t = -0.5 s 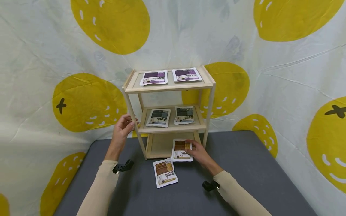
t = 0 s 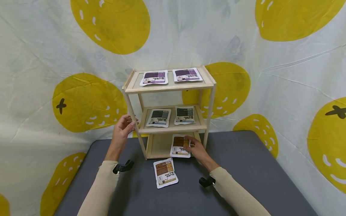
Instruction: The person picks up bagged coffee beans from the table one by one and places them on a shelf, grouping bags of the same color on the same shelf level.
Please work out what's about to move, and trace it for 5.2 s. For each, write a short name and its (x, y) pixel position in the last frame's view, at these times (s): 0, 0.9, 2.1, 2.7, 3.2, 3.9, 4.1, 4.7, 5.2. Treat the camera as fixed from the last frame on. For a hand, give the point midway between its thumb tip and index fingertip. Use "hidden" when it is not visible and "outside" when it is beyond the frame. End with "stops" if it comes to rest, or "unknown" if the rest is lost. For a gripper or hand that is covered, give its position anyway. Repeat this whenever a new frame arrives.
right hand: (187, 142) (192, 141) (187, 150) (178, 161) (175, 164) (170, 168) (170, 170) (172, 169) (172, 167)

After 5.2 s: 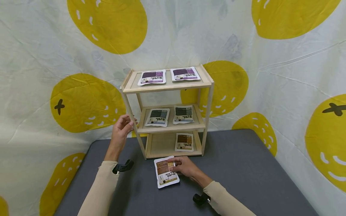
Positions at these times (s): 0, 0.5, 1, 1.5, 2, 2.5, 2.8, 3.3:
white and brown coffee bag: (167, 172) (166, 168) (165, 162) (166, 157) (164, 150) (164, 146) stops
right hand: (171, 166) (172, 163) (172, 157) (173, 152) (172, 146) (171, 141) (170, 140) (171, 138)

